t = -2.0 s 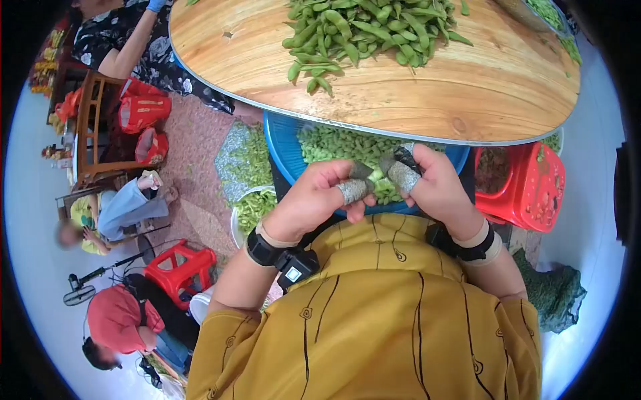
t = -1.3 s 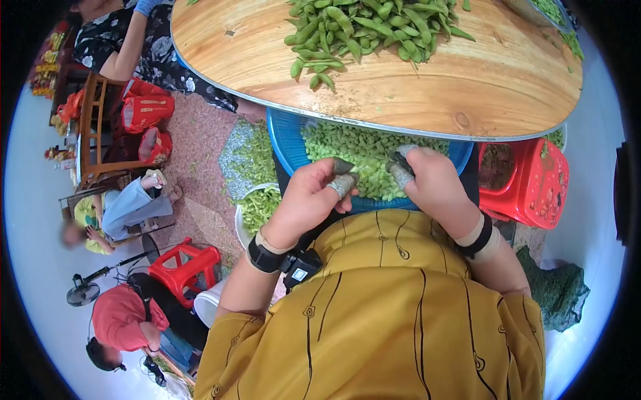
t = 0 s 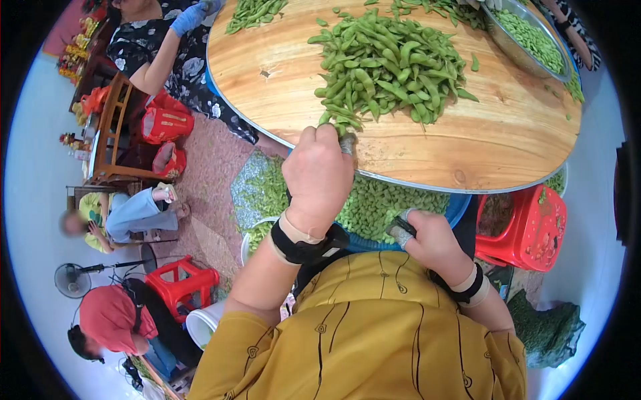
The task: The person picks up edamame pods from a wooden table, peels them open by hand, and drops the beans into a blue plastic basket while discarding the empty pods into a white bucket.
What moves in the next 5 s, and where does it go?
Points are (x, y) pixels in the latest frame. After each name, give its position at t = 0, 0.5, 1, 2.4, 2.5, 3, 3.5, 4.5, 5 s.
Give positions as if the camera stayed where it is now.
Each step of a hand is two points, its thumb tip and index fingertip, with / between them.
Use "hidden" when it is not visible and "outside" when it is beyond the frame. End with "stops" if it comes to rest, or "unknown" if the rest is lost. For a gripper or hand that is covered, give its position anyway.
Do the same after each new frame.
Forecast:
small black knife: (404, 225) (421, 206) (423, 200) (406, 218) (406, 216) (405, 219) (407, 205) (394, 209) (401, 219)
green edamame pod: (340, 130) (388, 210) (395, 206) (383, 215) (382, 212) (380, 204) (377, 209) (371, 217) (377, 208)
left hand: (338, 150)/(330, 143) (367, 233)/(376, 218) (389, 224)/(392, 218) (365, 226)/(367, 220) (362, 223)/(365, 217) (370, 212)/(378, 227) (374, 220)/(379, 231) (365, 218)/(369, 224) (370, 221)/(374, 225)
right hand: (397, 233)/(410, 228) (402, 217)/(395, 213) (405, 211)/(401, 201) (404, 231)/(394, 227) (404, 230)/(391, 225) (397, 229)/(386, 211) (393, 216)/(391, 219) (384, 221)/(385, 219) (407, 240)/(389, 218)

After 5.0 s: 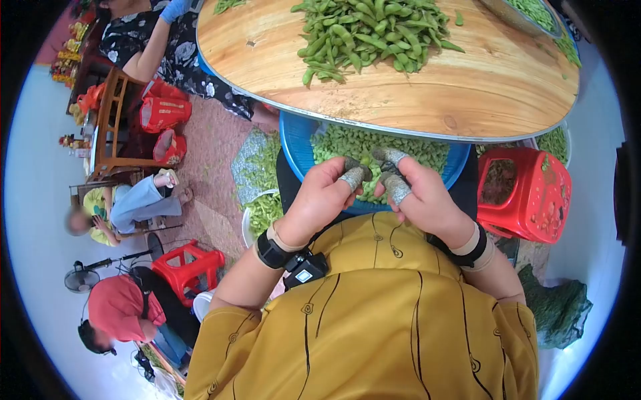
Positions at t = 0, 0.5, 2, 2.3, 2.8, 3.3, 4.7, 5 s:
small black knife: (391, 169) (427, 212) (406, 151) (411, 69) (451, 104) (397, 146) (424, 143) hidden
left hand: (359, 174)/(363, 179) (364, 166)/(367, 167) (276, 179)/(271, 164) (296, 87)/(295, 67) (344, 92)/(352, 69) (251, 158)/(252, 149) (269, 152)/(273, 146) (283, 160)/(284, 151)
right hand: (398, 191)/(378, 169) (395, 174)/(380, 164) (398, 161)/(401, 147) (413, 80)/(415, 62) (423, 107)/(426, 92) (377, 157)/(382, 142) (399, 163)/(385, 156) (555, 272)/(528, 284)

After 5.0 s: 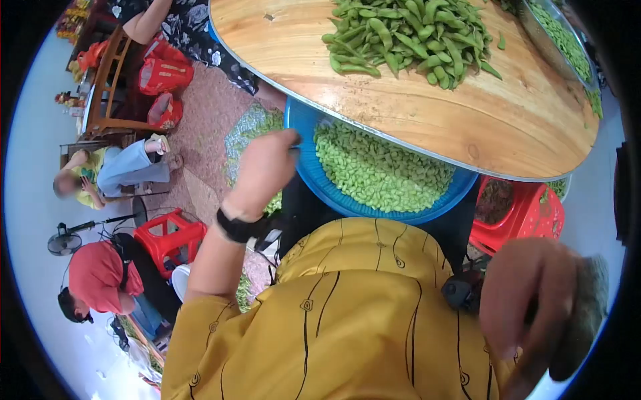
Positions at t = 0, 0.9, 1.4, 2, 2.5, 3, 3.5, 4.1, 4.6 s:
small black knife: hidden hidden (485, 229) (448, 201) (429, 202) (450, 155) (459, 125) (453, 169) (437, 178)
green edamame pod: hidden hidden hidden hidden hidden (383, 85) (432, 115) (422, 150) (414, 164)
left hand: (287, 152)/(290, 142) (260, 153)/(264, 141) (328, 117)/(329, 113) (309, 162)/(318, 158) (335, 87)/(347, 67) (362, 107)/(372, 83) (393, 123)/(426, 97) (415, 171)/(424, 160) (380, 180)/(390, 167)
right hand: (544, 361)/(522, 360) (481, 279)/(468, 272) (458, 233)/(450, 218) (427, 208)/(418, 194) (417, 214)/(414, 192) (440, 168)/(429, 146) (441, 134)/(439, 119) (439, 189)/(440, 152) (433, 194)/(419, 161)

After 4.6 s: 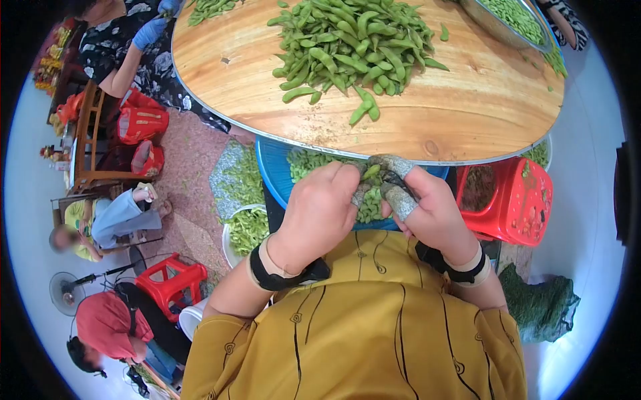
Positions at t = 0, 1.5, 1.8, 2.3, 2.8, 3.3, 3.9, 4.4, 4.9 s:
small black knife: (397, 181) (368, 188) (369, 191) (370, 199) (371, 195) (389, 202) (400, 175) (427, 231) (426, 234)
green edamame pod: (372, 173) (352, 198) (350, 201) (346, 211) hidden hidden hidden hidden hidden
green edamame pod: (359, 113) (359, 113) (359, 113) (359, 113) (359, 113) (350, 111) (377, 163) (379, 174) (376, 173)
left hand: (344, 194)/(351, 181) (343, 213)/(351, 219) (339, 210)/(349, 214) (331, 205)/(340, 183) (250, 211)/(255, 200) (334, 124)/(340, 109) (360, 183)/(373, 172) (364, 192)/(372, 185) (354, 184)/(362, 179)
right hand: (395, 197)/(376, 169) (369, 202)/(374, 188) (367, 205)/(370, 190) (367, 205)/(369, 194) (363, 207)/(367, 197) (377, 214)/(381, 206) (395, 189)/(378, 160) (396, 188)/(377, 177) (399, 183)/(369, 167)

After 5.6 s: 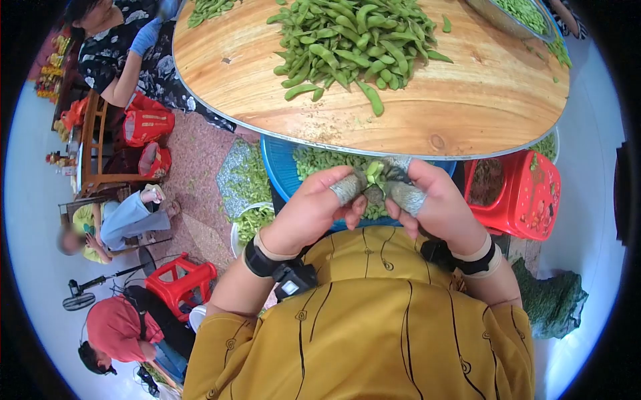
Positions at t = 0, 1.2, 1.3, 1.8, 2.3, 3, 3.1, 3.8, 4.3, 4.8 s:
small black knife: (398, 176) (398, 103) (419, 131) hidden hidden (417, 180) (410, 185) (413, 239) (392, 183) (371, 192)
long green edamame pod: (373, 99) (383, 95) (384, 122) (435, 204) (439, 158) (397, 173) (389, 179) (365, 179) (365, 179) (355, 200)
left hand: (356, 181)/(368, 191) (343, 177)/(345, 160) (370, 166)/(375, 146) (409, 215)/(424, 200) (427, 184)/(422, 179) (375, 186)/(376, 184) (373, 199)/(375, 193) (351, 196)/(350, 182) (349, 193)/(359, 196) (340, 213)/(349, 217)
right hand: (389, 193)/(380, 187) (395, 114)/(400, 95) (406, 144)/(411, 129) (478, 147)/(462, 124) (482, 155)/(467, 131) (415, 192)/(394, 166) (409, 195)/(387, 174) (381, 195)/(361, 189) (380, 197)/(382, 182) (370, 207)/(373, 188)

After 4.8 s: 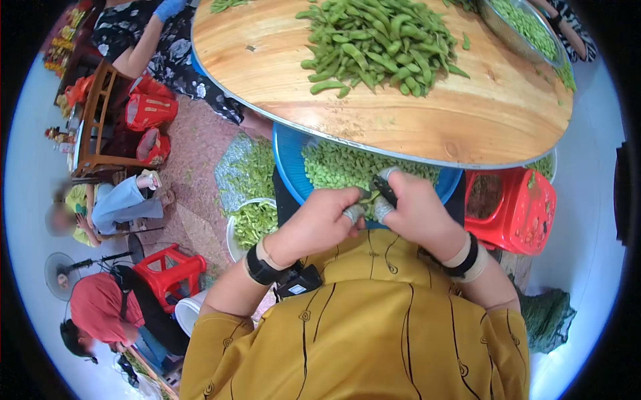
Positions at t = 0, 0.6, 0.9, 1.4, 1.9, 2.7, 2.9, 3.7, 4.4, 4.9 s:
small black knife: (385, 191) (382, 190) (378, 191) (388, 197) (404, 171) (406, 169) (399, 175) (400, 187) (405, 190) (402, 167)
long green edamame pod: (369, 198) (367, 190) (332, 205) hidden hidden hidden hidden hidden hidden hidden
small green edamame pod: (344, 92) (344, 92) (344, 92) (361, 129) (381, 178) (381, 178) (371, 159) (382, 180) (384, 190) (273, 212)
left hand: (355, 210)/(362, 214) (349, 203)/(355, 200) (313, 215)/(325, 206) (334, 98)/(333, 87) (357, 187)/(373, 170) (370, 179)/(379, 191) (360, 172)/(371, 172) (358, 174)/(381, 181) (376, 187)/(376, 198) (282, 213)/(271, 211)
right hand: (383, 206)/(387, 188) (378, 206)/(387, 191) (373, 199)/(379, 186) (386, 206)/(390, 195) (388, 188)/(386, 178) (391, 190)/(384, 177) (394, 196)/(386, 179) (391, 191)/(381, 164) (390, 202)/(390, 186) (400, 179)/(394, 165)

